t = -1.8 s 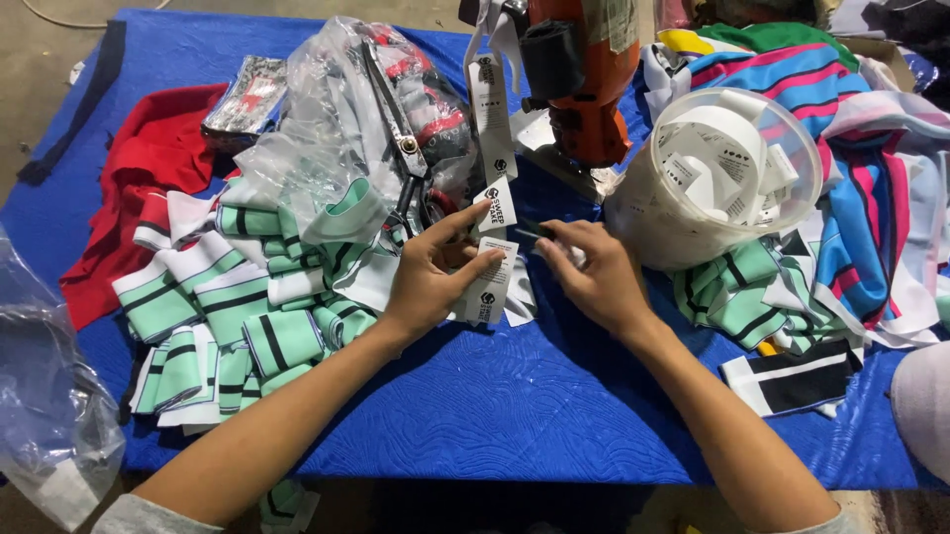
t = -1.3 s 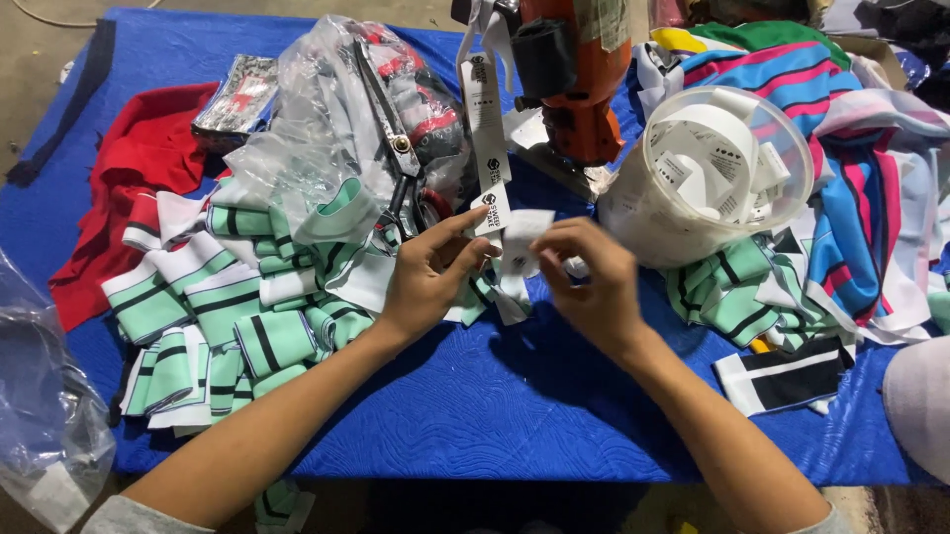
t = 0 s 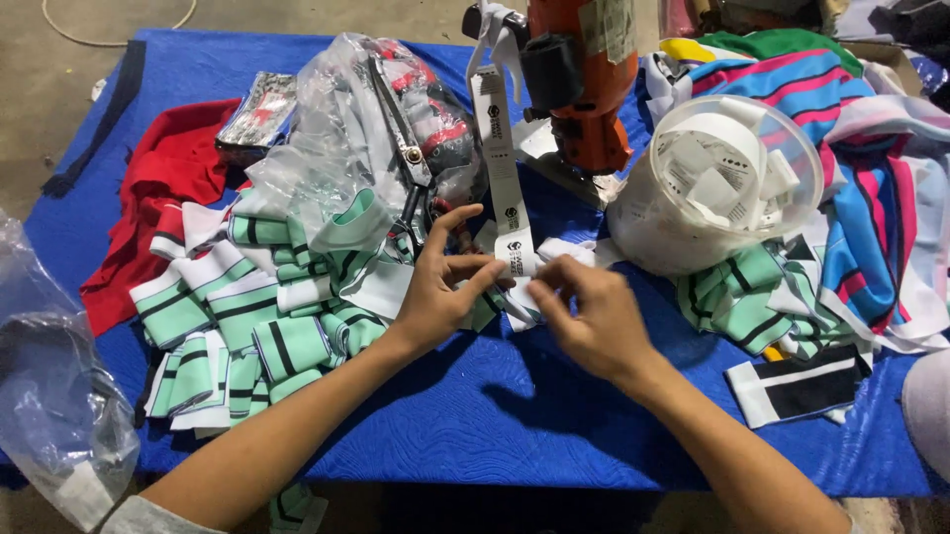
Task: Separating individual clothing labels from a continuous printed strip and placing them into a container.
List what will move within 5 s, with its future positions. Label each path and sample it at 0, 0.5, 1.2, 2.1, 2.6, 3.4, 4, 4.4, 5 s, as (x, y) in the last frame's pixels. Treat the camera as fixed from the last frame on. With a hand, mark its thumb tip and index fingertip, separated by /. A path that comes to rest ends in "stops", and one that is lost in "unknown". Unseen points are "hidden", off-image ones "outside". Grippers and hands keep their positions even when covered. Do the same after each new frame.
long white printed label strip: (506, 200) (493, 205) (495, 204) (497, 214) (497, 207) (498, 206) (491, 213) (492, 223) (499, 238)
thread snips wrapped in white cloth: (567, 252) (567, 252) (567, 252) (567, 252) (565, 238) (568, 257) (539, 301) (543, 294) (557, 263)
left hand: (502, 269)/(482, 204) (506, 264)/(497, 213) (509, 267)/(509, 221) (497, 256)/(494, 215) (501, 270)/(486, 215) (499, 269)/(488, 217) (487, 251)/(472, 204) (489, 253)/(465, 203) (499, 265)/(483, 212)
right hand: (526, 288)/(536, 292) (491, 316)/(521, 339) (507, 289)/(524, 294) (506, 303)/(529, 328) (544, 258)/(550, 245) (525, 268)/(529, 261) (506, 317)/(515, 322) (508, 310)/(516, 315) (531, 271)/(522, 255)

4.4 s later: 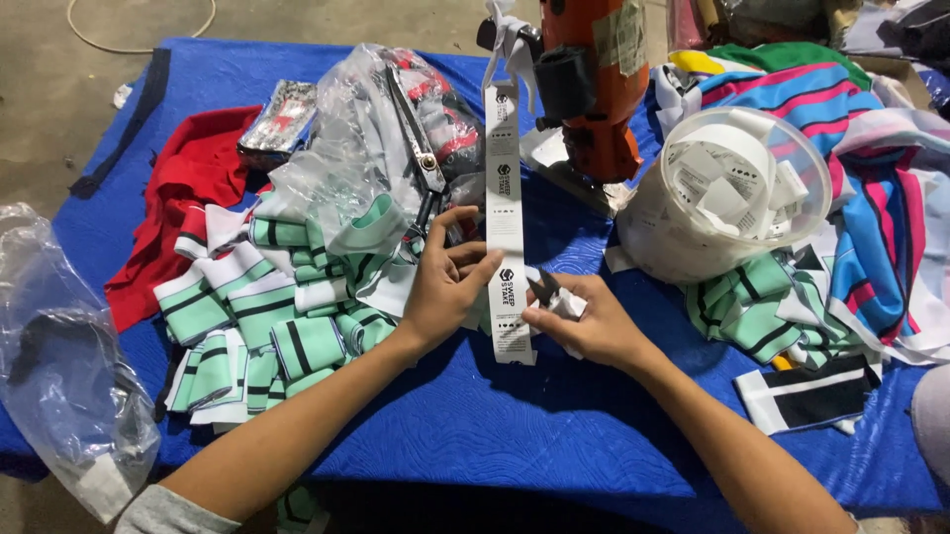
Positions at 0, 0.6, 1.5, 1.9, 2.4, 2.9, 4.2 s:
thread snips wrapped in white cloth: (558, 298) (572, 268) (573, 269) (565, 271) (553, 285) stops
left hand: (502, 258)/(479, 210) (511, 271)/(496, 219) (517, 276)/(497, 219) (508, 263)/(495, 218) (488, 251)/(495, 241) (492, 257)/(501, 247) (500, 256)/(506, 238)
right hand: (520, 315)/(528, 320) (543, 277)/(534, 262) (531, 275)/(532, 269) (529, 283)/(530, 286) (515, 297)/(534, 322) stops

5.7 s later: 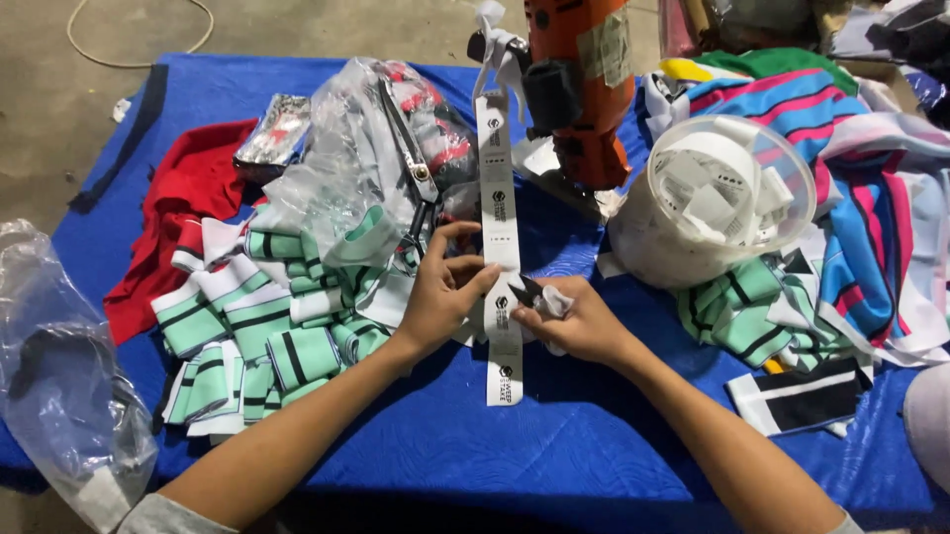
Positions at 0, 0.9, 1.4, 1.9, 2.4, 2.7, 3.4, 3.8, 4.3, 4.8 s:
long white printed label strip: (500, 249) (498, 251) (500, 252) (499, 252) (499, 251) (519, 238) (521, 238) (496, 239) (499, 252) (515, 260)
thread snips wrapped in white cloth: (543, 298) (545, 295) (547, 296) (545, 297) (553, 288) (580, 271) (581, 274) (547, 308) (573, 335) (573, 275)
left hand: (503, 268)/(487, 229) (499, 273)/(488, 231) (500, 275)/(486, 230) (500, 276)/(480, 226) (494, 270)/(475, 222) (511, 288)/(492, 227) (482, 260)/(499, 237) (502, 277)/(483, 226) (493, 270)/(474, 220) (513, 294)/(498, 238)
right hand: (509, 311)/(536, 329) (508, 307)/(538, 334) (510, 308)/(537, 334) (510, 311)/(533, 334) (518, 302)/(523, 312) (544, 270)/(542, 276) (542, 281)/(544, 283) (517, 331)/(524, 329) (551, 383)/(547, 374) (529, 284)/(531, 282)

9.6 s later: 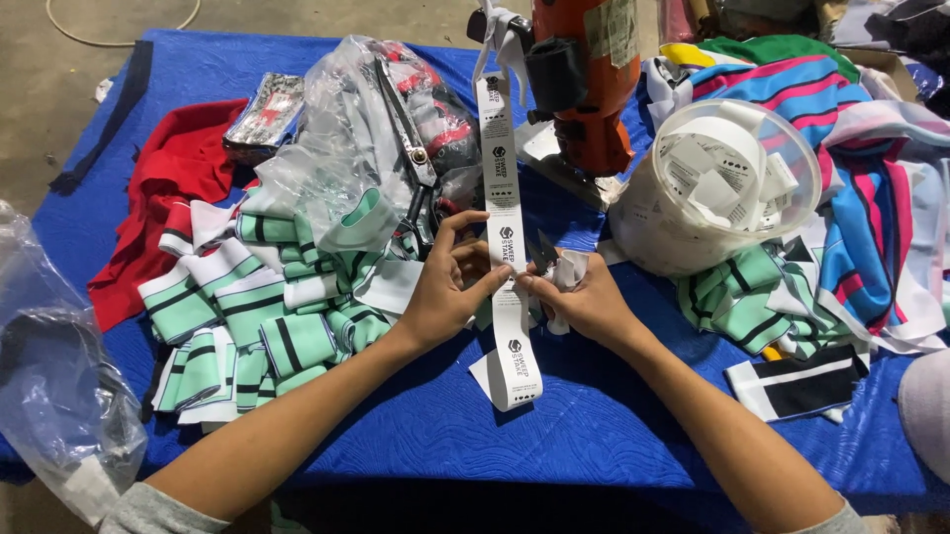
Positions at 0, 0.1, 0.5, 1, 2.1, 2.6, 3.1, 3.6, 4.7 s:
left hand: (510, 273)/(489, 213) (510, 273)/(489, 214) (510, 272)/(489, 214) (509, 273)/(499, 238) (509, 277)/(508, 255) (509, 277)/(510, 244) stops
right hand: (521, 280)/(520, 281) (523, 279)/(520, 281) (523, 278)/(523, 282) (525, 280)/(523, 282) (524, 279)/(520, 282) (529, 265)/(542, 288) (546, 264)/(559, 300) (535, 271)/(541, 298) (534, 280)/(538, 306)

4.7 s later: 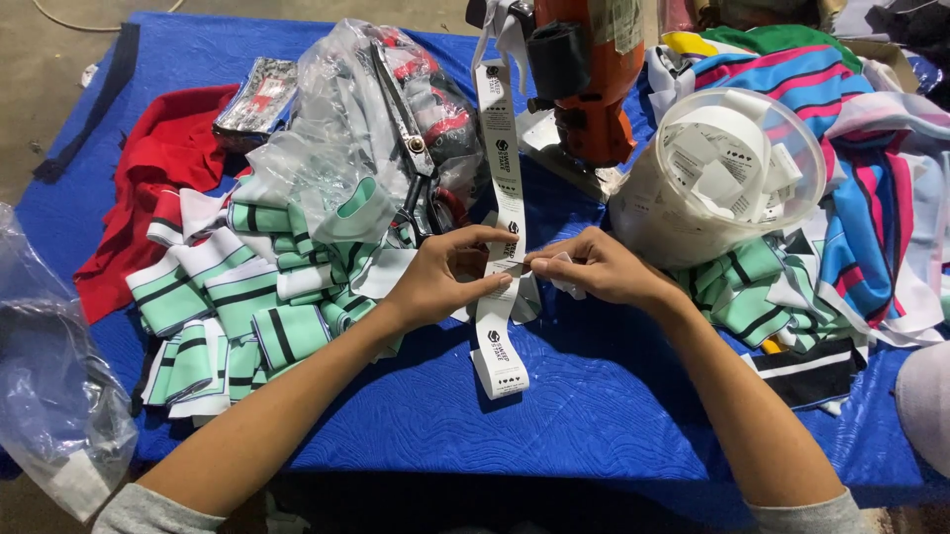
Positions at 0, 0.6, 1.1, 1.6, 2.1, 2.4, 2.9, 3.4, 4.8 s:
left hand: (509, 282)/(517, 235) (509, 281)/(517, 235) (510, 281)/(519, 237) (510, 283)/(518, 238) (509, 281)/(518, 237) (510, 284)/(519, 239) (512, 286)/(519, 240) (513, 286)/(521, 240) (510, 278)/(500, 207)
right hand: (533, 271)/(538, 298) (529, 268)/(551, 301) (525, 266)/(560, 301) (525, 267)/(559, 299) (524, 269)/(560, 299) (525, 267)/(561, 298) (523, 268)/(554, 299) (522, 267)/(553, 299) (526, 272)/(525, 263)

